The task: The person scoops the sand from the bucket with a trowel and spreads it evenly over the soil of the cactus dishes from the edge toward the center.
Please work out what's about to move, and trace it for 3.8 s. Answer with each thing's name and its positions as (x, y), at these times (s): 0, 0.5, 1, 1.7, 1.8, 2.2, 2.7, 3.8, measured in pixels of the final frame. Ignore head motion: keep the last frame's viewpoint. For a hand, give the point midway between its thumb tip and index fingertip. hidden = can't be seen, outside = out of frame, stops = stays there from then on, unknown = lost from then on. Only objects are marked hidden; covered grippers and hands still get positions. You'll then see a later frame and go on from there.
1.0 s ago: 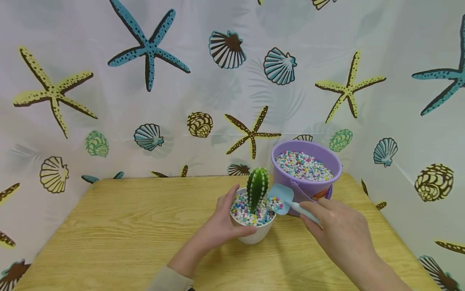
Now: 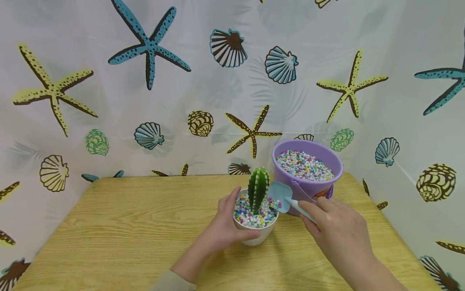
light blue plastic trowel: (288, 201) (286, 202) (286, 201) (294, 192) (298, 191) (308, 180) (319, 169) (326, 168)
right hand: (282, 205) (279, 205) (279, 204) (287, 199) (290, 197) (300, 187) (311, 175) (314, 167)

